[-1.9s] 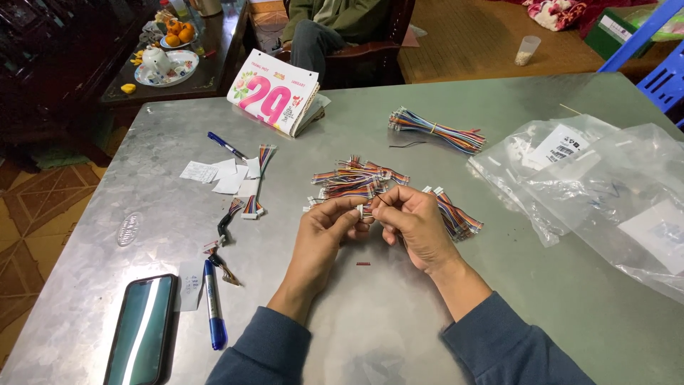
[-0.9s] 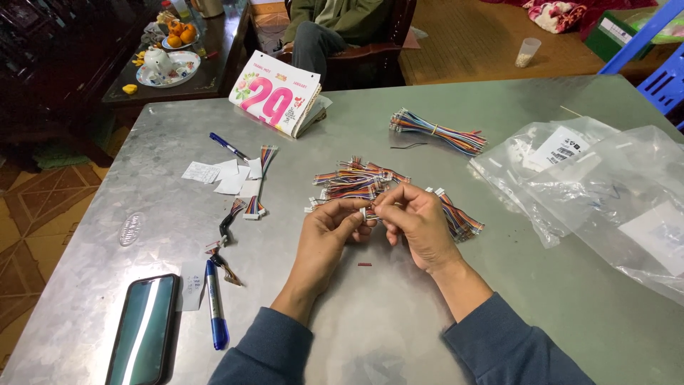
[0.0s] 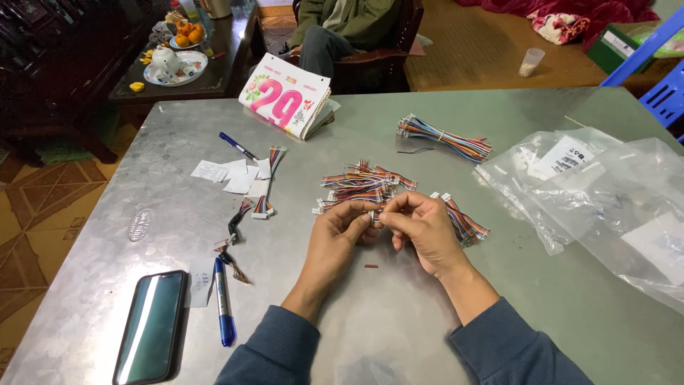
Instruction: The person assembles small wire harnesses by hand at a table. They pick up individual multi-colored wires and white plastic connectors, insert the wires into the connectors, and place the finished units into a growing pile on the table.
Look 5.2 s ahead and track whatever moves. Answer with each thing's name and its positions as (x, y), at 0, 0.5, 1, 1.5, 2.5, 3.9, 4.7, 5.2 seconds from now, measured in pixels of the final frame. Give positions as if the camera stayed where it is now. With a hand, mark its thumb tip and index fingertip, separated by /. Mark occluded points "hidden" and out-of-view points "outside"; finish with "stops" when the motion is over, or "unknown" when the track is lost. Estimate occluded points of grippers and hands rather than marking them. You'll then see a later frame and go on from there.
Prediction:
multi-colored wire harness with white connectors: (377, 219) (433, 203) hidden hidden hidden hidden hidden hidden
left hand: (368, 217)/(378, 206) (337, 202)/(340, 193) (340, 228)/(343, 202) (344, 223)/(346, 208) (367, 212)/(372, 220) (374, 216)/(372, 206) (362, 207)/(368, 194) (362, 211)/(367, 198)
right hand: (379, 218)/(383, 214) (424, 199)/(427, 195) (384, 226)/(380, 214) (386, 220)/(387, 217) (381, 204)/(385, 200) (383, 208)/(386, 203) (375, 212)/(375, 207) (372, 217)/(376, 209)

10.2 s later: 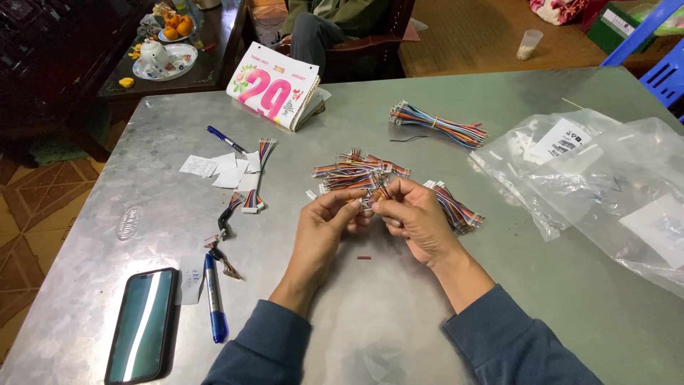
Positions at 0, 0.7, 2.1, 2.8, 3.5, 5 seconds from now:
multi-colored wire harness: (377, 191) (372, 196) (375, 196) (374, 197) (374, 200) (371, 205)

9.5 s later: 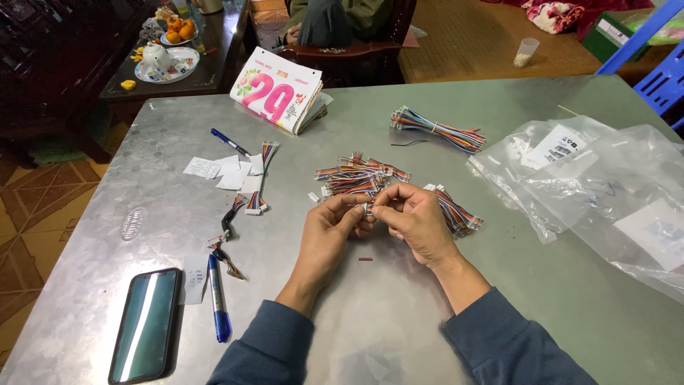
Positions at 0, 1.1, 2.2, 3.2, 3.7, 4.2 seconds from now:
left hand: (361, 208)/(368, 197) (328, 222)/(325, 196) (347, 213)/(349, 193) (352, 207)/(352, 195) (358, 204)/(362, 208) (365, 236)/(349, 230)
right hand: (372, 211)/(375, 206) (396, 203)/(388, 194) (394, 197)/(393, 193) (377, 195)/(380, 194) (367, 195)/(371, 192) (381, 186)/(383, 186)

